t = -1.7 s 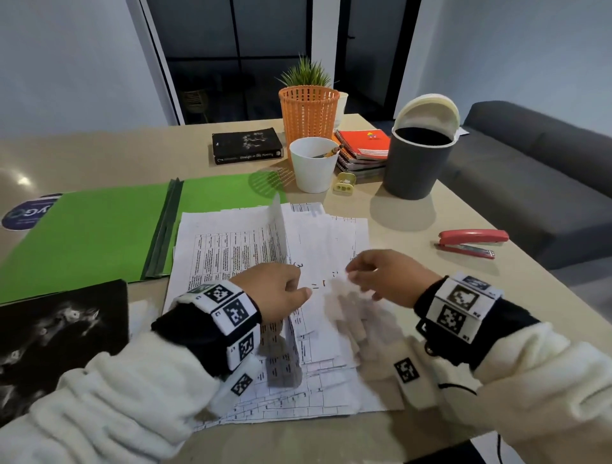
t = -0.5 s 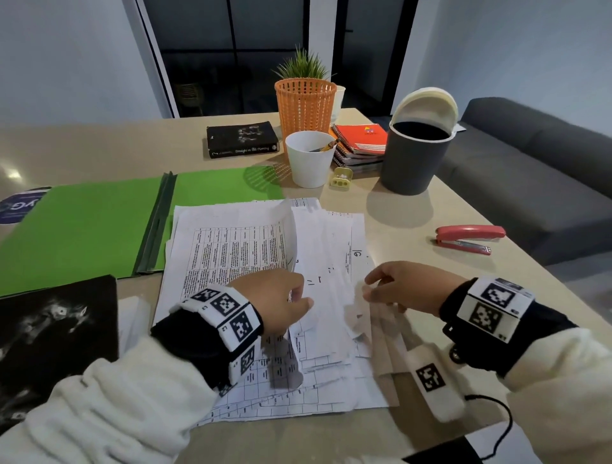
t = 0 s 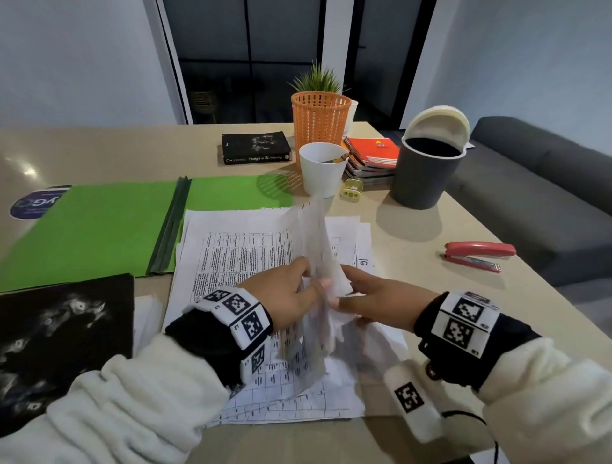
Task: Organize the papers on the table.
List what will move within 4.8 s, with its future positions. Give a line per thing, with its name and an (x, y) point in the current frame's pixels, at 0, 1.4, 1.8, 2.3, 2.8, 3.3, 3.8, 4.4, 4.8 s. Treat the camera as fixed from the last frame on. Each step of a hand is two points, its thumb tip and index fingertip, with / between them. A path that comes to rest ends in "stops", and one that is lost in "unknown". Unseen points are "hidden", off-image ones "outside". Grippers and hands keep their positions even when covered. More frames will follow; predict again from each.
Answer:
printed sheet marked 5: hidden hidden hidden hidden hidden hidden (329, 312) (336, 299) (367, 312)
left hand: (328, 277)/(311, 275) (334, 303)/(307, 294) (311, 303)/(305, 292) (308, 302)/(303, 291) (306, 300)/(300, 295) (306, 301)/(300, 296) (307, 300)/(300, 295) (279, 278)/(285, 263) (274, 267)/(284, 251)
right hand: (317, 306)/(319, 271) (329, 291)/(314, 283) (328, 295)/(328, 304) (335, 286)/(343, 290) (332, 280)/(339, 285) (328, 290)/(332, 283) (333, 296)/(339, 292) (342, 268)/(342, 278) (368, 249)/(362, 255)

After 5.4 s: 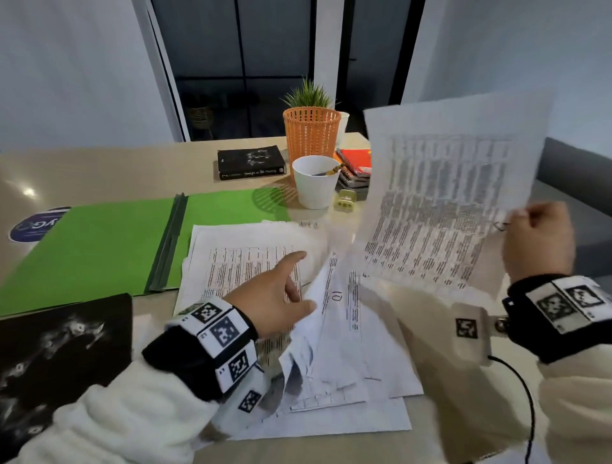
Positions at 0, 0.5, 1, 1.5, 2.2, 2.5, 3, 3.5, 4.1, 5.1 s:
printed sheet marked 5: (445, 196) (432, 229) (423, 241) (425, 242) (421, 246) (420, 248) (415, 251) (422, 252) (424, 251) (422, 256)
left hand: (317, 300)/(310, 248) (329, 363)/(327, 304) (297, 331)/(323, 304) (308, 339)/(289, 347) (328, 427)/(304, 361) (331, 409)/(307, 368) (352, 405)/(305, 375) (318, 370)/(300, 367) (290, 318)/(282, 332) (278, 315)/(280, 299)
right hand: (522, 209)/(520, 209) (501, 246)/(496, 243) (499, 258)/(488, 260) (493, 258)/(484, 254) (491, 262)/(482, 257) (489, 262)/(482, 259) (487, 266)/(477, 266) (491, 269)/(484, 269) (488, 268)/(485, 269) (489, 273)/(484, 272)

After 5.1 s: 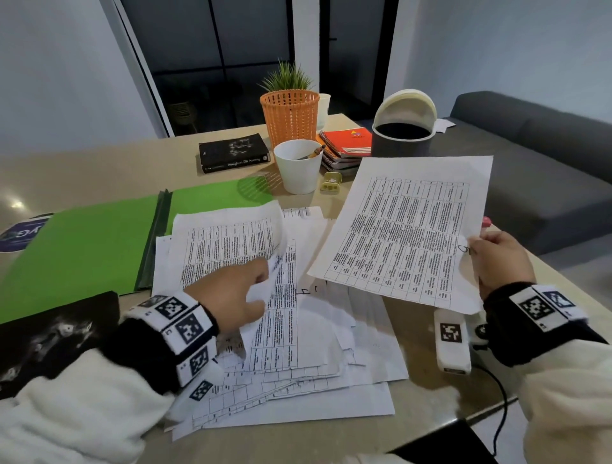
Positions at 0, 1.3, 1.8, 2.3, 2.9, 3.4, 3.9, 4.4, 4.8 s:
stack of printed papers: (266, 306) (268, 307) (259, 308) (225, 307) (252, 302) (269, 307) (273, 307) (275, 304) (278, 306)
printed sheet marked 5: (406, 230) (401, 235) (389, 241) (300, 285) (294, 318) hidden hidden hidden hidden
left hand: (267, 299)/(268, 284) (314, 342)/(289, 340) (232, 261)/(212, 258) (213, 243)/(200, 239) (276, 301)/(291, 300) (322, 320)/(317, 278) (300, 307)/(301, 261) (284, 302)/(304, 269) (287, 304)/(304, 277)
right hand: (472, 241)/(467, 240) (469, 244)/(460, 244) (453, 246)/(448, 247) (364, 257)/(356, 254) (314, 279)/(312, 275) (310, 260)/(304, 288) (313, 265)/(291, 284) (340, 273)/(340, 280) (352, 295)/(344, 291)

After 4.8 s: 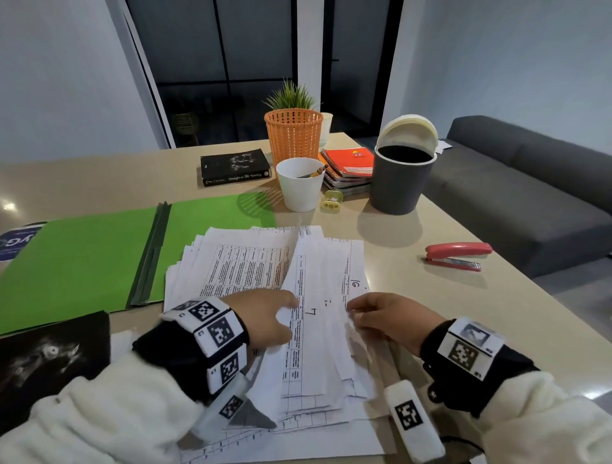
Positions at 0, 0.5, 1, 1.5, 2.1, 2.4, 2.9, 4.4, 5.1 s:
stack of printed papers: (275, 330) (276, 335) (272, 340) stops
left hand: (285, 329)/(303, 300) (282, 326)/(306, 289) (283, 327)/(304, 300) (319, 329)/(301, 321) (302, 321)/(302, 308) (298, 318)/(297, 311) (298, 318)/(303, 309) (286, 293)/(282, 307) (282, 299)/(280, 307)
right hand: (353, 320)/(345, 315) (338, 325)/(338, 339) (333, 331)/(342, 337) (336, 330)/(342, 333) (329, 315)/(312, 304) (349, 298)/(347, 290) (329, 286)/(328, 276) (303, 296)/(284, 289) (335, 313)/(321, 305)

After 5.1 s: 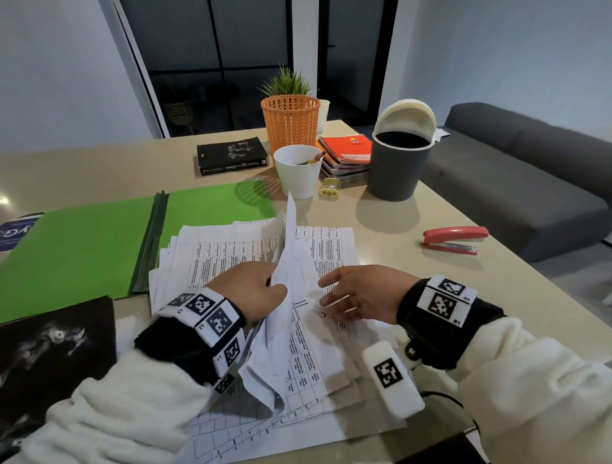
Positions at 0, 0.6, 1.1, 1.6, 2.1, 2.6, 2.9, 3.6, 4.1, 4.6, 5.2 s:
stack of printed papers: (270, 325) (271, 326) (268, 322) (253, 318) (239, 325) (272, 326) (277, 321) (279, 322) (276, 321) stops
printed sheets with top page marked 10: hidden hidden hidden (293, 298) (293, 255) (453, 163) (422, 194) (418, 200) (410, 207) (414, 211) (400, 218)
left hand: (283, 283)/(281, 291) (289, 283)/(285, 293) (272, 275)/(262, 294) (265, 271)/(244, 283) (241, 244)/(209, 251) (260, 257)/(237, 262) (296, 271)/(267, 290) (299, 310)/(310, 271) (333, 338)/(301, 315) (314, 326)/(302, 318) (229, 278)/(260, 262)
right hand: (335, 296)/(321, 289) (329, 307)/(325, 309) (302, 279)/(307, 309) (304, 308)/(312, 315) (340, 253)/(329, 259) (480, 214)/(477, 212) (459, 234)/(460, 235) (467, 231)/(454, 225) (451, 242)/(454, 236) (454, 249)/(453, 242) (453, 248)/(441, 250)

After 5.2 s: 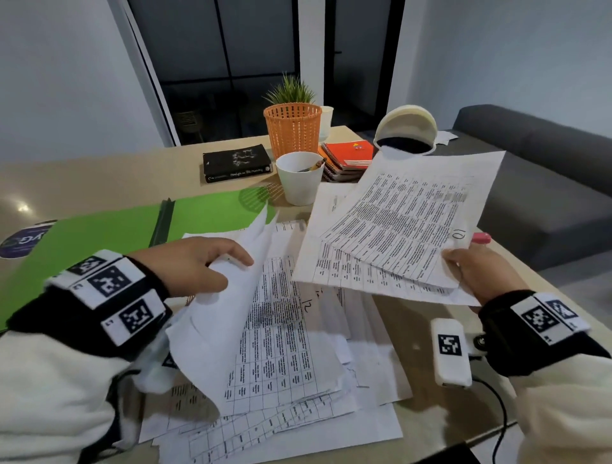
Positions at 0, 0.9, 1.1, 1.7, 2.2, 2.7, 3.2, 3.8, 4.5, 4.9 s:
stack of printed papers: (268, 325) (228, 337) (232, 338) (266, 332) stops
printed sheets with top page marked 10: (400, 225) (284, 302) (286, 306) hidden hidden hidden hidden hidden hidden hidden
left hand: (226, 285)/(258, 269) (223, 287)/(250, 282) (239, 288)/(274, 268) (277, 291)/(263, 307) (257, 302)/(271, 305) (294, 282)/(260, 313) (266, 301)/(253, 311) (267, 300)/(261, 313) (299, 312)/(276, 314) (267, 310)/(261, 314)
right hand: (452, 254)/(441, 256) (314, 296)/(318, 293) (296, 304)/(307, 290) (282, 303)/(277, 301) (342, 298)/(341, 300) (300, 323)/(272, 302) (339, 305)/(323, 296) (330, 313)/(318, 302) (299, 331)/(292, 272) (328, 329)/(326, 287)

